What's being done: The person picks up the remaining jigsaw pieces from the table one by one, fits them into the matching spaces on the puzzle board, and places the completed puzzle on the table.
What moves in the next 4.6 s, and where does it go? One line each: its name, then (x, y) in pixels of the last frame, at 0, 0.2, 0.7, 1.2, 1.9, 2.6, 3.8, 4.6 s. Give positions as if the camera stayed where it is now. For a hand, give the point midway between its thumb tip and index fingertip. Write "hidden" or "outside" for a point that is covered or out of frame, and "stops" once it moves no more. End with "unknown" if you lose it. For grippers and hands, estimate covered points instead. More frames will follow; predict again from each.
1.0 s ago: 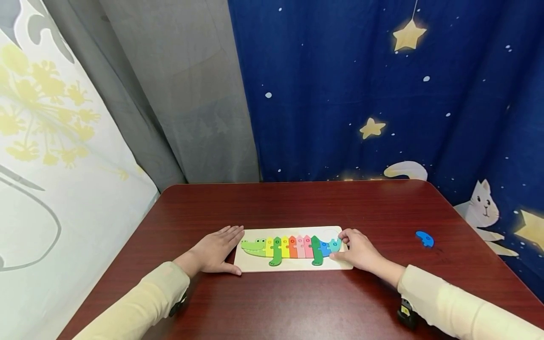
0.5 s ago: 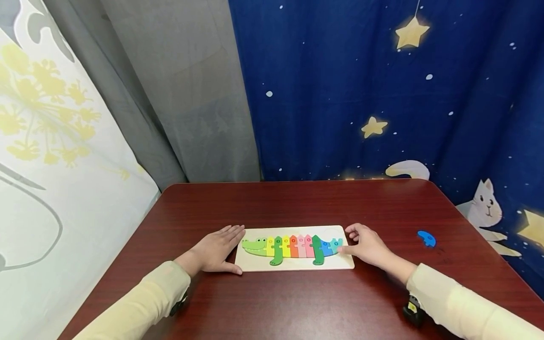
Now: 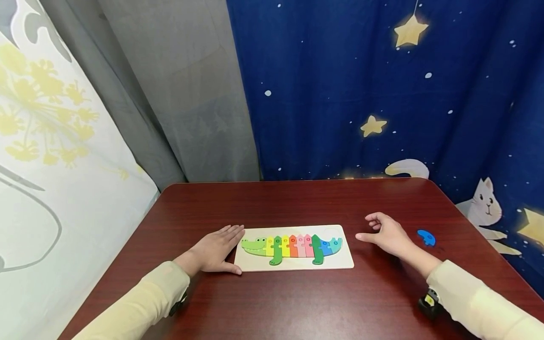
dark blue crocodile tail puzzle piece: (427, 236) (427, 236) (427, 236) (427, 236) (426, 235) (426, 236) (426, 235) (416, 226)
right hand: (357, 228) (367, 223) (395, 219) (413, 225) (423, 236) (424, 241) (423, 239) (412, 230)

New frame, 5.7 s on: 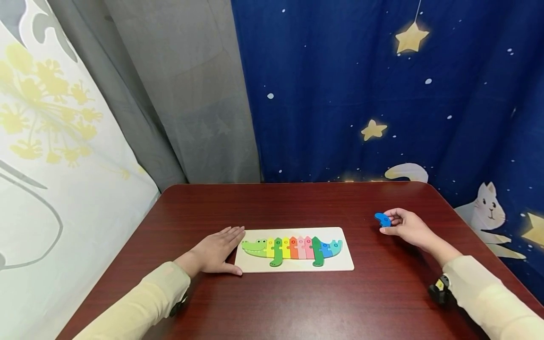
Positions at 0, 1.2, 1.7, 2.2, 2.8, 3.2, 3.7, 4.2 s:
dark blue crocodile tail puzzle piece: (383, 219) (356, 220) (347, 222) (340, 224) (336, 228) (334, 230) stops
right hand: (378, 223) (351, 224) (343, 225) (336, 228) (331, 233) stops

